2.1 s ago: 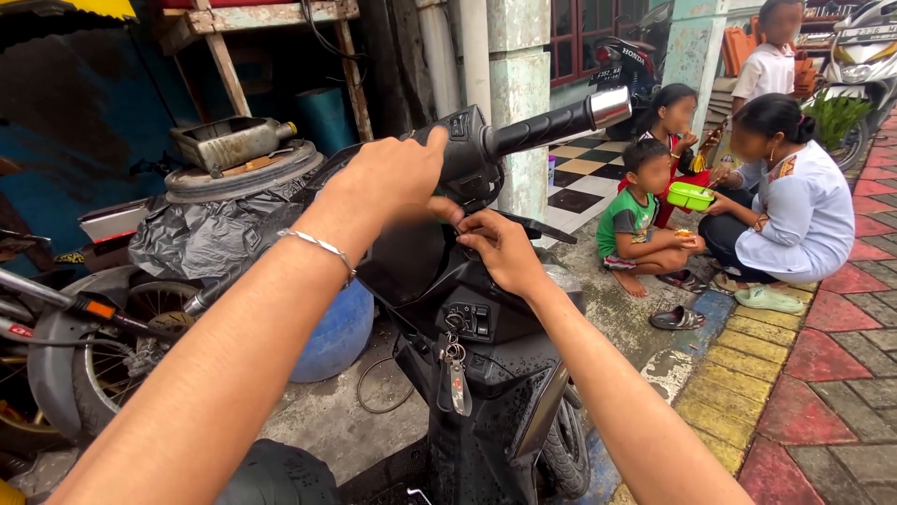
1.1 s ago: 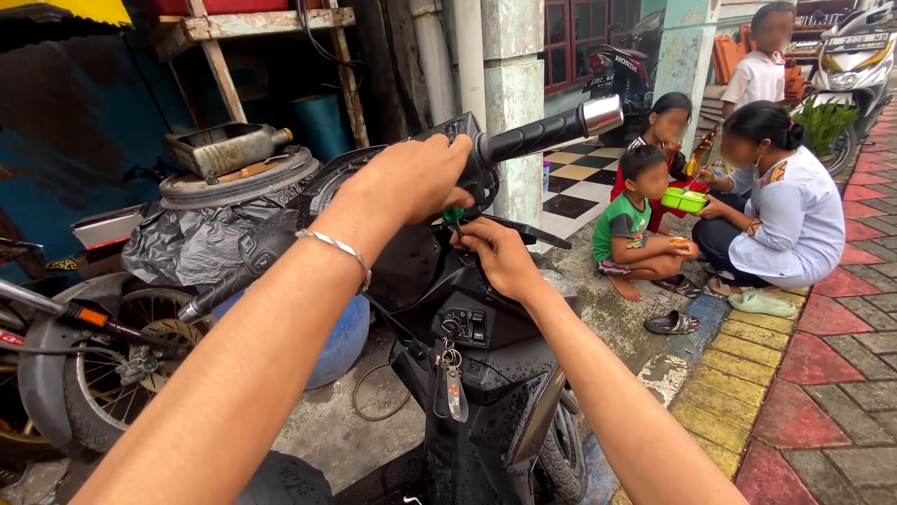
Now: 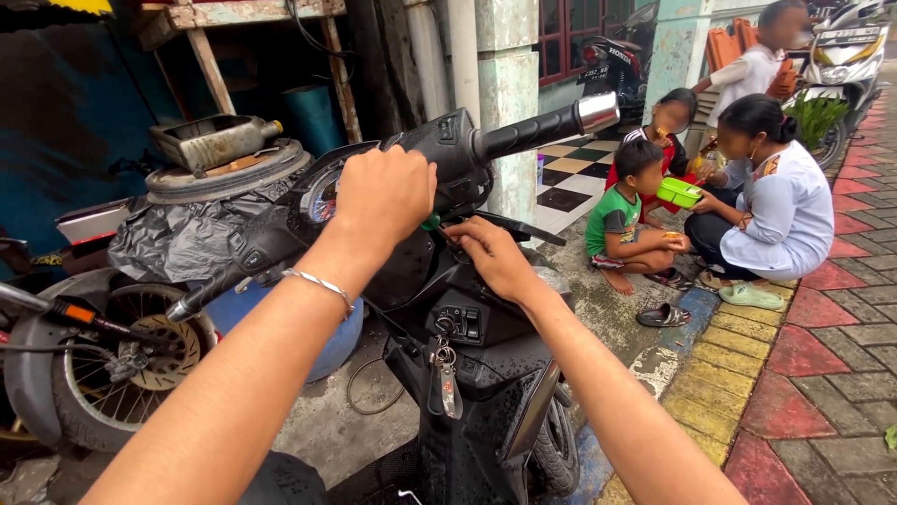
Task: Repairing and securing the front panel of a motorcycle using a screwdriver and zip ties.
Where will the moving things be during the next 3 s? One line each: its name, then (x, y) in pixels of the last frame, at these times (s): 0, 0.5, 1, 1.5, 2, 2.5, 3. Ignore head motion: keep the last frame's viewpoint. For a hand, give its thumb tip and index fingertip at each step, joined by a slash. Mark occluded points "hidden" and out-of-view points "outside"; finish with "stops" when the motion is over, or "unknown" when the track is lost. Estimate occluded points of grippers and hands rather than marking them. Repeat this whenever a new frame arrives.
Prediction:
green-handled screwdriver: (432, 224) (422, 232) (422, 205) (424, 216) (425, 220) stops
left hand: (439, 171)/(406, 181) (442, 158)/(395, 204) (418, 181)/(404, 161) (433, 191)/(401, 159) (430, 161)/(389, 189) (413, 217)/(412, 185) (435, 177)/(391, 184)
right hand: (462, 235)/(445, 233) (444, 244)/(442, 233) (448, 235)/(444, 235) (448, 237)/(440, 235) (456, 244)/(439, 234) (448, 240)/(440, 244) (443, 252)/(440, 240)

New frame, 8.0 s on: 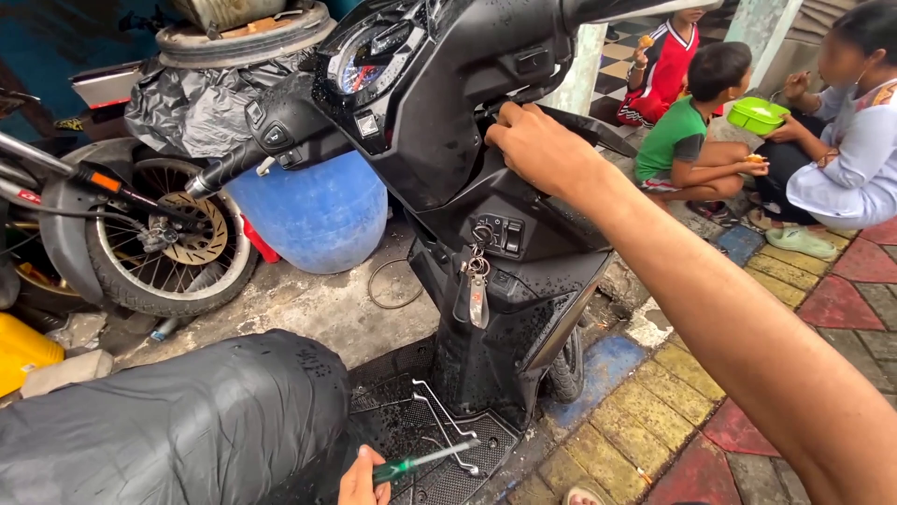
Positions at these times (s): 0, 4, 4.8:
green-handled screwdriver: (408, 466) (414, 447) outside
left hand: (367, 446)/(386, 472) (369, 445)/(385, 453) outside
right hand: (519, 144)/(501, 143) (615, 97)/(590, 111) outside

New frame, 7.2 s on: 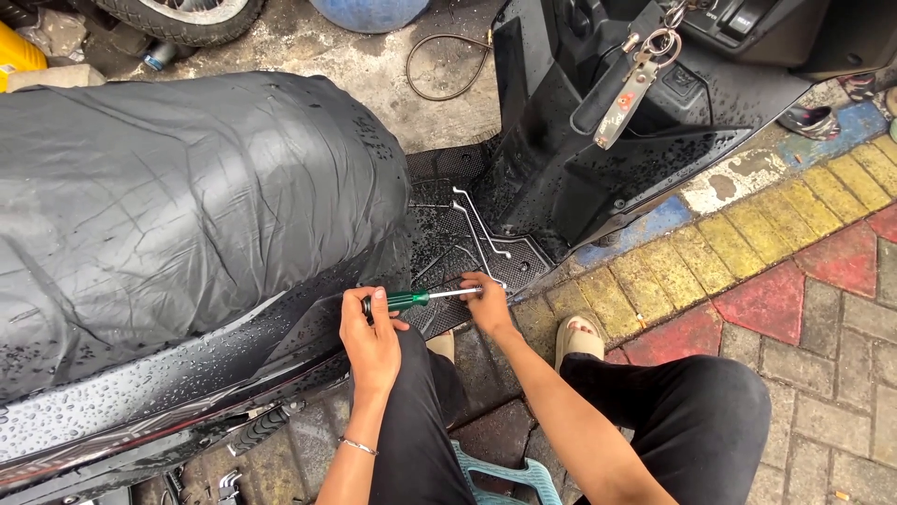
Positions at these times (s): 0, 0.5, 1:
green-handled screwdriver: (421, 297) (442, 297) (523, 374)
left hand: (374, 293)/(379, 295) (396, 300)/(400, 300) (454, 327)/(448, 333)
right hand: (468, 291)/(462, 278) (512, 290)/(477, 270) (575, 361)/(534, 354)

